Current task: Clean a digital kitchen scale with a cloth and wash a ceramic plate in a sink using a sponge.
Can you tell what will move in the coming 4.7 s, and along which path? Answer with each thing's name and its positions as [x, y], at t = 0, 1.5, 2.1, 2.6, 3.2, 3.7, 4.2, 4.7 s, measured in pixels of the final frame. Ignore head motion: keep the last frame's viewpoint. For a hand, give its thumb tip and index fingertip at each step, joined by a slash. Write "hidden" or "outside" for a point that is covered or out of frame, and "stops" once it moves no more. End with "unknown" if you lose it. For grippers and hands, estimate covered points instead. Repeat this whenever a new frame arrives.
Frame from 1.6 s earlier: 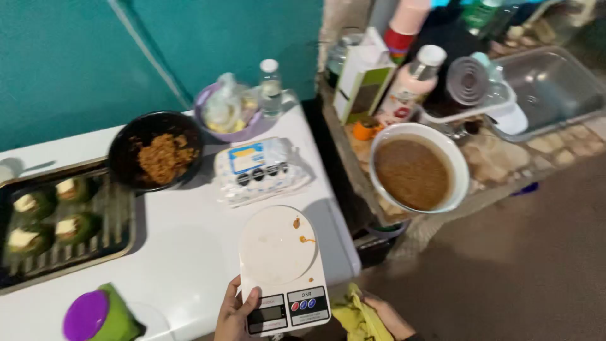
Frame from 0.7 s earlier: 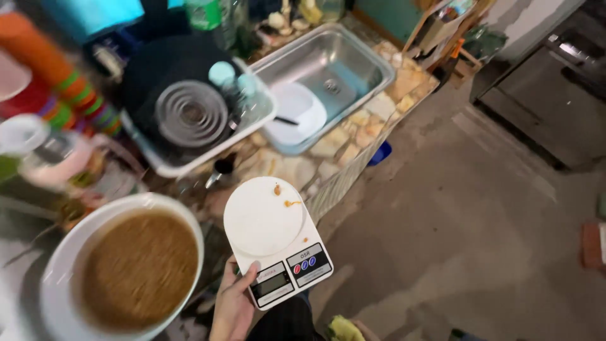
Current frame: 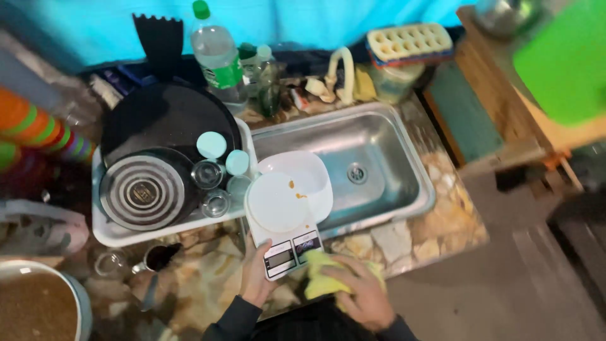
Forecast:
white digital kitchen scale: [282, 223] [288, 198] [299, 207] [295, 201] [287, 216] [312, 204] [320, 204] [312, 205]
yellow cleaning cloth: [333, 273] [324, 182] [323, 175] [343, 184] [339, 176] [339, 172] [346, 179] [339, 166]
left hand: [268, 243]/[261, 226] [298, 223]/[274, 206] [304, 224]/[281, 204] [298, 220]/[275, 199] [285, 228]/[258, 212] [315, 225]/[287, 199] [317, 233]/[295, 205] [302, 229]/[285, 207]
right hand: [343, 293]/[326, 271] [326, 211]/[307, 189] [319, 192]/[301, 177] [332, 192]/[317, 173] [345, 168]/[342, 157] [337, 159]/[333, 146] [335, 203]/[316, 187] [339, 179]/[327, 157]

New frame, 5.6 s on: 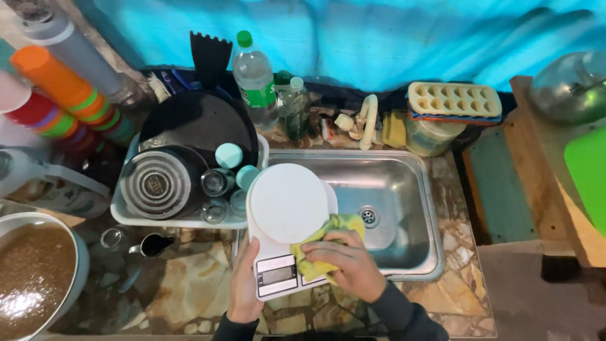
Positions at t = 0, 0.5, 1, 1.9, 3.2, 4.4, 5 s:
white digital kitchen scale: [289, 230] [284, 237] [215, 312] outside outside outside outside
yellow cleaning cloth: [327, 244] [302, 291] [301, 326] [80, 313] hidden hidden hidden
left hand: [254, 240]/[260, 220] [253, 256]/[258, 234] [187, 334]/[189, 313] outside outside outside outside
right hand: [336, 265]/[313, 254] [304, 314]/[281, 306] [304, 309]/[304, 289] outside outside outside outside

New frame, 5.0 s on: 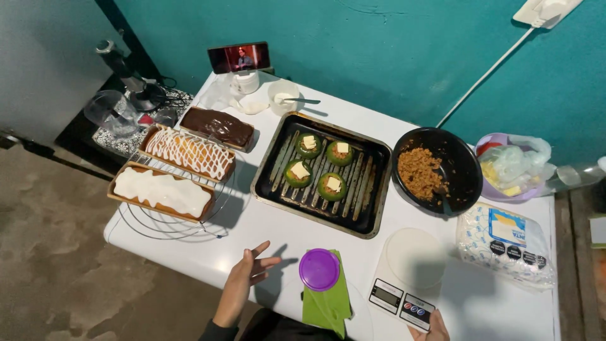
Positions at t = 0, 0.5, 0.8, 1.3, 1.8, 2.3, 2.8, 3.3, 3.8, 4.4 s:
left hand: [246, 249]/[267, 244] [279, 270]/[284, 264] [283, 275]/[282, 286] [364, 323]/[355, 280] outside/[337, 276] [288, 339]/[329, 276] [283, 327]/[319, 272] [244, 285]/[255, 246] [240, 264]/[255, 235] [213, 261]/[225, 238]
right hand: [437, 311]/[428, 300] [437, 303]/[450, 298] [398, 278]/[404, 267] [385, 264]/[349, 238] [387, 306]/[371, 246] [387, 328]/[353, 266] outside/[322, 300] [401, 288]/[387, 285] [415, 265]/[404, 258] [428, 202]/[421, 197]

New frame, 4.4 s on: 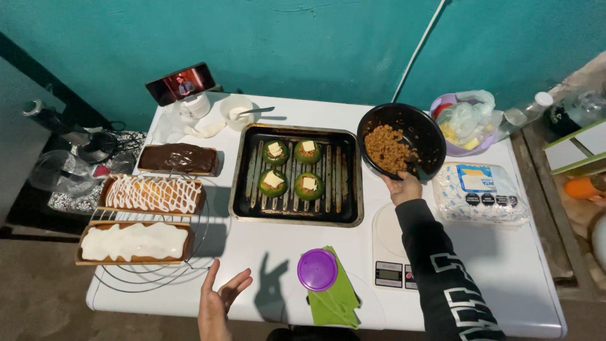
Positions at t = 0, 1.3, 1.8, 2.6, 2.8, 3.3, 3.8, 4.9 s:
white digital kitchen scale: [393, 246] [393, 246] [393, 246] [420, 251] [421, 243] stops
black bowl of minced filling: [401, 142] [539, 282] [527, 253] stops
black baking tray with stuffed zucchini: [296, 174] [296, 174] [296, 174] [296, 174] [296, 174] [306, 174] [365, 138] [363, 128]
small container with purple lid: [317, 269] [317, 269] [317, 269] [317, 269] [317, 269] [317, 269] hidden [309, 259]
green cloth: [333, 300] [333, 300] [333, 300] [333, 300] [333, 300] [333, 300] hidden [327, 285]
left hand: [210, 292]/[217, 264] [311, 263]/[327, 261] [311, 267]/[325, 260] [261, 245]/[254, 234] [240, 234]/[227, 226] [247, 218]/[238, 211] [312, 174]/[305, 166] [321, 279]/[287, 242]
right hand: [403, 172]/[395, 170] [519, 322]/[511, 315] [438, 298]/[431, 298] [392, 273]/[391, 244] [380, 233]/[382, 215] [368, 210]/[372, 192] [427, 173]/[427, 163] [326, 283]/[328, 257]

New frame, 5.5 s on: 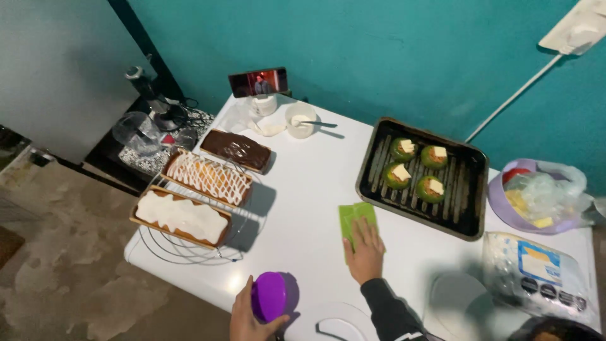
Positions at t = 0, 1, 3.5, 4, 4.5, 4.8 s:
small container with purple lid: [269, 296] [307, 271] hidden hidden hidden [295, 262]
green cloth: [358, 224] hidden [334, 242] stops
plastic cup of white icing: [301, 120] [301, 120] hidden [310, 265] [290, 262] [274, 259]
metal spoon: [317, 123] [317, 123] hidden [347, 256] [316, 249] [291, 244]
plastic piping bag with white icing: [258, 125] [258, 125] [259, 124] [307, 128] [401, 178] [467, 262]
left hand: [285, 316]/[248, 274] [292, 265]/[286, 245] unknown

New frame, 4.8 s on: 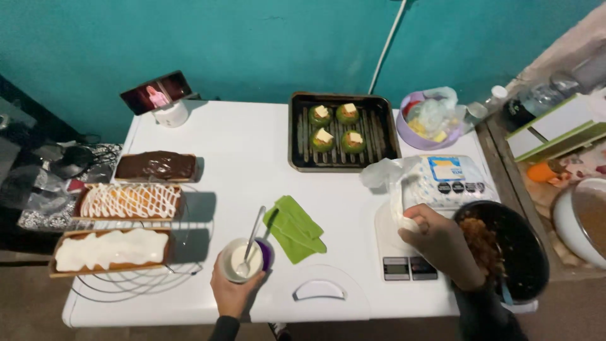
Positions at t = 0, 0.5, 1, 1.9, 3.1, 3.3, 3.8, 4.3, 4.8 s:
small container with purple lid: [263, 254] [261, 249] [383, 270] outside outside outside outside hidden hidden
plastic cup of white icing: [241, 260] [231, 245] [326, 263] outside outside outside outside outside outside
metal spoon: [252, 239] [239, 222] [344, 237] outside outside outside outside outside outside
plastic piping bag with white icing: [393, 189] [477, 268] [603, 318] outside outside outside outside stops
left hand: [263, 273]/[228, 249] [261, 264]/[224, 241] [381, 296]/[346, 251] outside outside outside outside outside outside
right hand: [402, 232]/[407, 220] [487, 320]/[492, 301] outside outside outside outside outside outside outside

